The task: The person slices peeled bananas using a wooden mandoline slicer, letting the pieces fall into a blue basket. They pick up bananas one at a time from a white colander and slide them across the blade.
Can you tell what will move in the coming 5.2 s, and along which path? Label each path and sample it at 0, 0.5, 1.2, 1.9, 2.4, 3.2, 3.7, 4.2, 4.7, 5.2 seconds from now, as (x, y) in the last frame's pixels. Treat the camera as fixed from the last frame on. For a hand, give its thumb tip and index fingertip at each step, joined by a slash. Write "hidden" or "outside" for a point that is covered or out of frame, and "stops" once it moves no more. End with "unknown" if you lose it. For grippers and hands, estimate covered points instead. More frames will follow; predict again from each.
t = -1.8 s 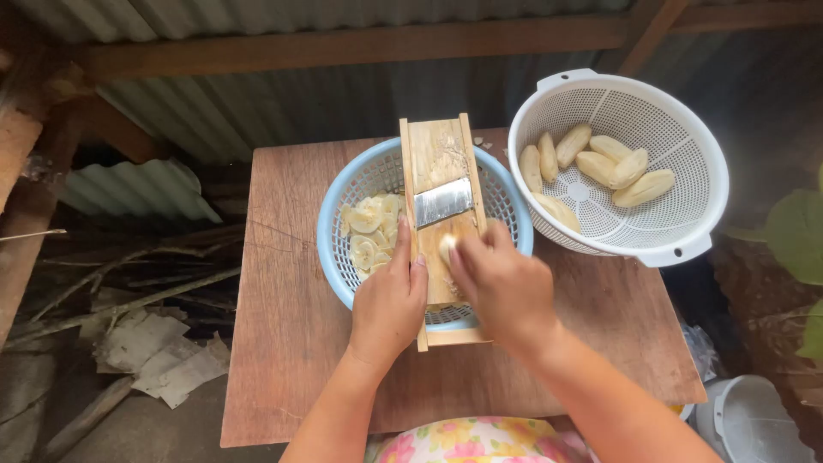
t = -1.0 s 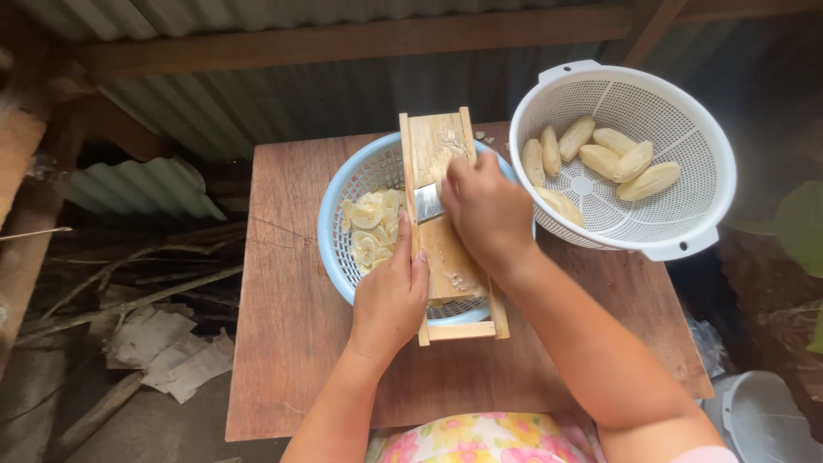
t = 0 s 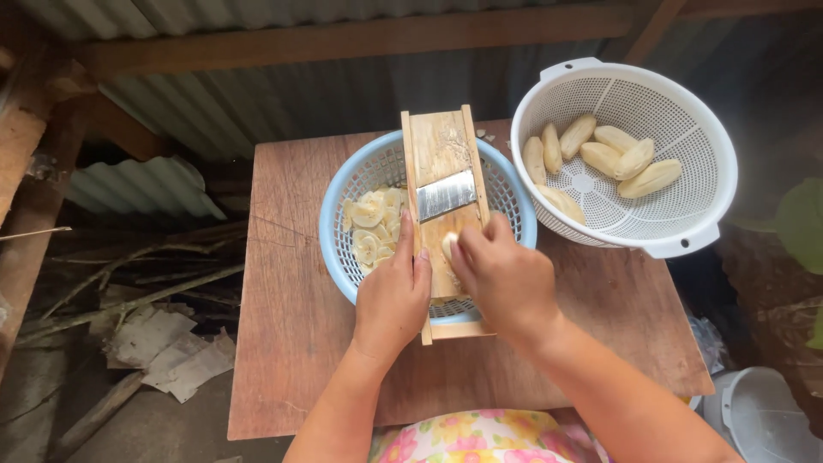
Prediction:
peeled banana piece: (451, 243) (444, 184) (454, 246) (451, 260) (447, 241) (457, 209) (451, 244) (449, 258) (458, 233) (459, 182)
right hand: (453, 246)/(468, 252) (451, 201)/(454, 174) (474, 277)/(457, 239) (470, 295)/(461, 258) (464, 270)/(456, 234) (466, 235)/(465, 205) (463, 269)/(456, 231) (461, 288)/(452, 253) (465, 256)/(458, 223) (464, 203)/(462, 175)

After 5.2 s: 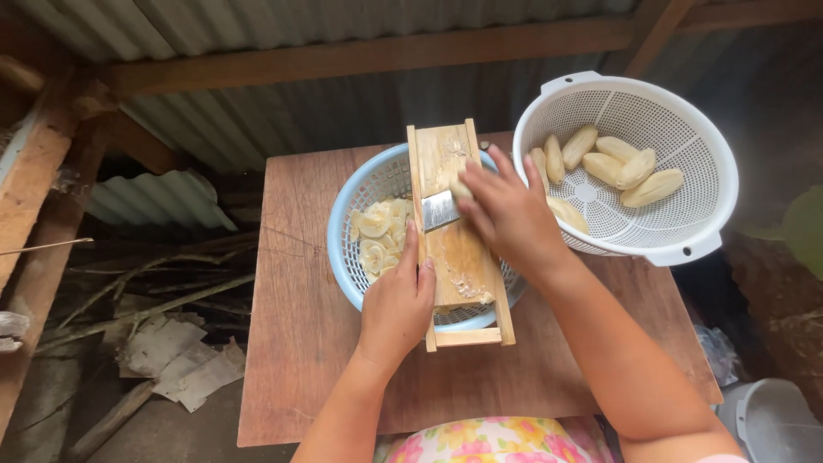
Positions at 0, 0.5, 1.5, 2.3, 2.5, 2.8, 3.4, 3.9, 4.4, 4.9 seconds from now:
wooden mandoline slicer: (453, 233) (449, 230) (392, 207) (403, 219) (412, 220) (431, 232) stops
peeled banana piece: (460, 184) (458, 171) (453, 167) (453, 167) (453, 167) (457, 176) (451, 267) (444, 236) (442, 197) (442, 171)
left hand: (427, 265)/(409, 223) (424, 263)/(403, 221) (354, 247)/(342, 201) (363, 250)/(355, 207) (376, 251)/(367, 208) (401, 264)/(385, 219) stops
right hand: (465, 204)/(464, 176) (455, 185)/(456, 156) (505, 186)/(496, 176) (512, 278)/(502, 270) (516, 252)/(493, 235) (447, 200)/(437, 163) (459, 291)/(442, 257) (451, 259)/(437, 230) (439, 207)/(430, 179) (436, 177)/(430, 157)

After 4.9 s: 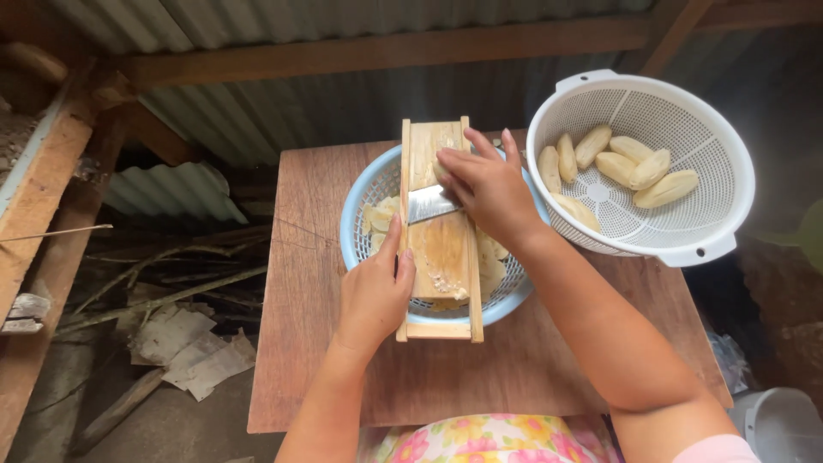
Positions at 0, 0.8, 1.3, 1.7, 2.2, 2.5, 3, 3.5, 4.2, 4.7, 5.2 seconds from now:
peeled banana piece: (444, 170) (438, 245) (441, 194) (436, 186) (448, 228) (447, 171) (452, 178) (443, 213) (447, 171) (448, 181) (454, 196)
right hand: (444, 178)/(439, 158) (450, 264)/(440, 239) (460, 216)/(447, 186) (451, 201)/(439, 182) (455, 247)/(446, 223) (451, 185)/(444, 165) (453, 190)/(448, 171) (451, 225)/(442, 202) (445, 188)/(442, 169) (445, 195)/(442, 177) (452, 207)/(448, 191)

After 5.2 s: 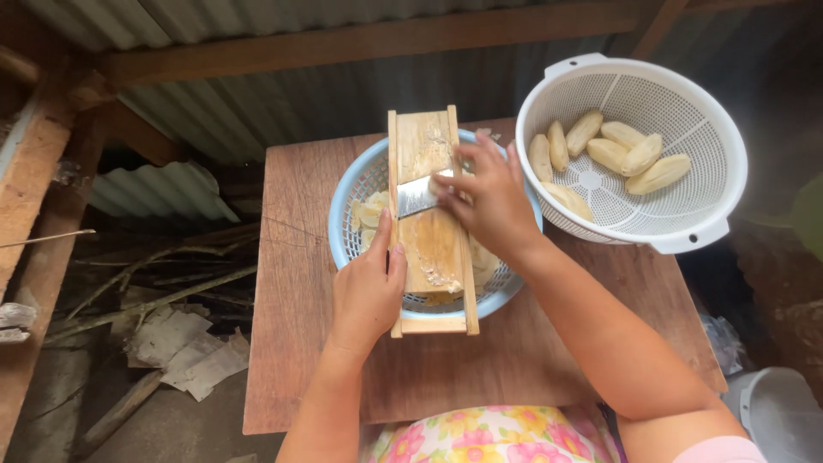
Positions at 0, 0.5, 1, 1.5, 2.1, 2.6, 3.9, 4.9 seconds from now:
peeled banana piece: (438, 186) (436, 209) (430, 236) (432, 232) (432, 235) (435, 175) (436, 214) (435, 201)
right hand: (439, 198)/(435, 182) (443, 222)/(437, 203) (436, 252)/(430, 232) (440, 246)/(432, 226) (437, 250)/(432, 229) (433, 184)/(432, 167) (442, 226)/(437, 213) (435, 211)/(434, 198)

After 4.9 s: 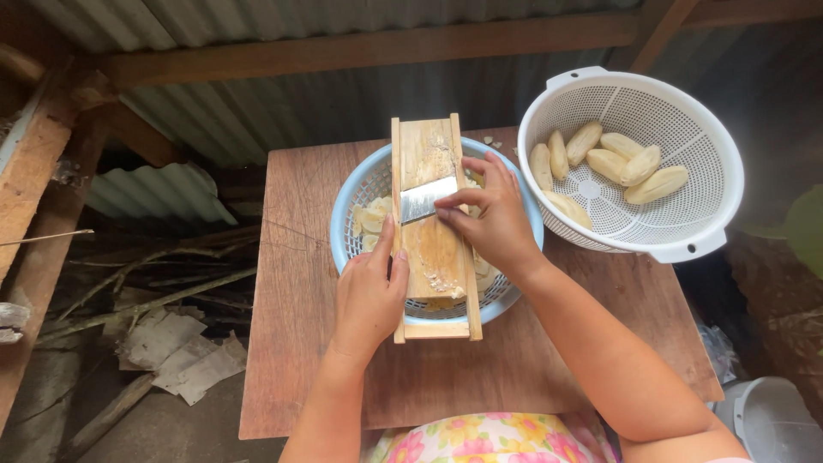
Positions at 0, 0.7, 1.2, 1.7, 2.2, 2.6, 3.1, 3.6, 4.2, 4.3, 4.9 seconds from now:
peeled banana piece: (441, 208) (451, 202) (452, 125) hidden hidden hidden hidden hidden hidden hidden hidden
peeled banana: (557, 156) (557, 156) (557, 156) (561, 156) (564, 156) (573, 157) (575, 173) stops
peeled banana: (567, 211) (567, 211) (567, 211) (567, 211) (567, 211) (567, 211) (567, 211) (567, 211) (580, 197) (591, 188) (619, 224)
right hand: (441, 219)/(440, 206) (450, 212)/(452, 202) (449, 129)/(445, 123) (508, 127)/(503, 122) (572, 174)/(563, 137) (578, 157)/(566, 147) (603, 147)/(582, 143) (619, 202)/(641, 158) (584, 212)/(565, 185) (596, 194)/(577, 177) (605, 215)/(593, 200)

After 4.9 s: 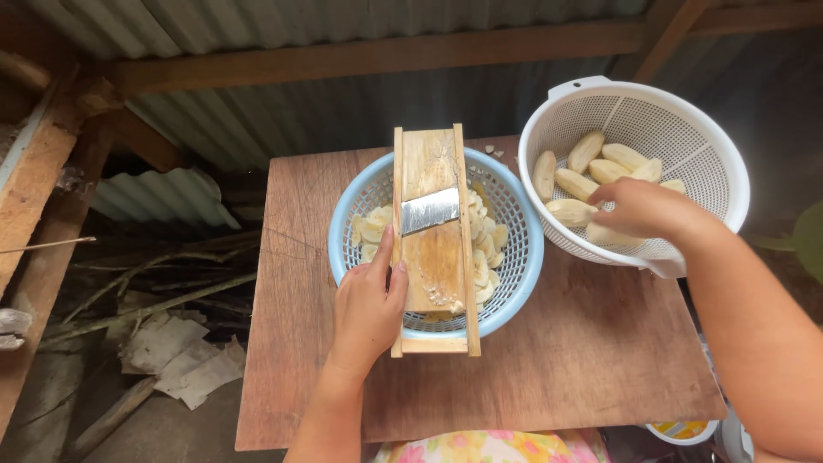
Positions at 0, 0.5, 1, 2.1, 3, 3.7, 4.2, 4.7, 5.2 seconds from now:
peeled banana: (577, 185) (577, 185) (568, 180) (422, 285) (414, 209) (415, 220) (421, 191) (418, 190) (416, 201)
right hand: (602, 221)/(591, 206) (569, 223)/(578, 197) (573, 195)/(575, 177) (462, 290)/(466, 252) (437, 217)/(437, 191) (435, 225)/(439, 211) (434, 196)/(444, 187) (433, 199)/(443, 191) (430, 209)/(440, 206)

